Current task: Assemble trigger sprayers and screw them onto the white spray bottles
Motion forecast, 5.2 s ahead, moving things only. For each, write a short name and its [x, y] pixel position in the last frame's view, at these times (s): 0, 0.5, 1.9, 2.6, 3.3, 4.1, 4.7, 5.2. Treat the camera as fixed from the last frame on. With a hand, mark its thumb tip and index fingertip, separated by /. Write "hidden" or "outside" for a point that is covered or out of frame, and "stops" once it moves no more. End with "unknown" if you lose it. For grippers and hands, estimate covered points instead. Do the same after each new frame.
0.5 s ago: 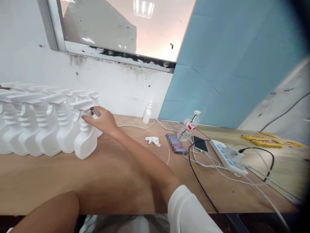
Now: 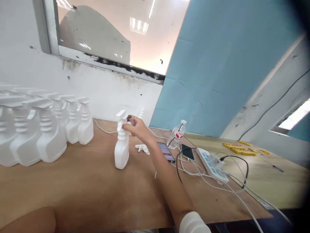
white spray bottle: [122, 150] [141, 138] hidden [133, 119] [137, 119] stops
white trigger sprayer head: [121, 116] [153, 102] [234, 96] [227, 93] [233, 96] [134, 139] [131, 146] [125, 146]
small screwdriver: [131, 120] [164, 110] [209, 122] [220, 115] [213, 121] [145, 145] [147, 145] [163, 140]
thin white dip tube: hidden hidden [186, 108] [185, 113] [186, 115] [158, 182] [159, 176] [161, 166]
right hand: [122, 124]/[124, 123] [148, 111]/[152, 110] [215, 108]/[208, 98] [208, 103]/[207, 98] [218, 103]/[208, 102] [137, 144]/[140, 149] [140, 142]/[139, 149] [158, 134]/[156, 135]

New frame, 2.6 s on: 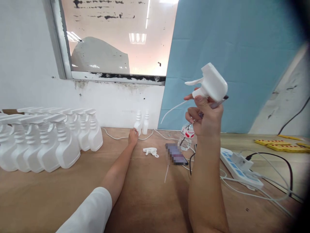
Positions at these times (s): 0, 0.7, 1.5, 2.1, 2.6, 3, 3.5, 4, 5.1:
white trigger sprayer head: [211, 83] [219, 85] [137, 143] [135, 150] [129, 150] [130, 153] [132, 154] [129, 150] [135, 150]
small screwdriver: [212, 106] [208, 114] [149, 148] [152, 148] [169, 141] [150, 154] [149, 156] [143, 162] [158, 151]
thin white dip tube: [172, 109] [176, 111] [158, 183] [162, 179] [163, 167] stops
left hand: [139, 131]/[137, 130] [143, 130]/[141, 128] [130, 141]/[136, 148] [136, 148]/[138, 148] [132, 142]/[131, 148] [135, 143]/[133, 149] [136, 146]/[133, 149] [132, 141]/[130, 148] [134, 145]/[135, 141]
right hand: [196, 96]/[196, 91] [206, 94]/[199, 95] [140, 147]/[144, 152] [144, 145]/[145, 153] [162, 135]/[161, 137] [140, 152]/[139, 156] [140, 153]/[137, 156] [134, 157]/[129, 156] [152, 144]/[147, 144]

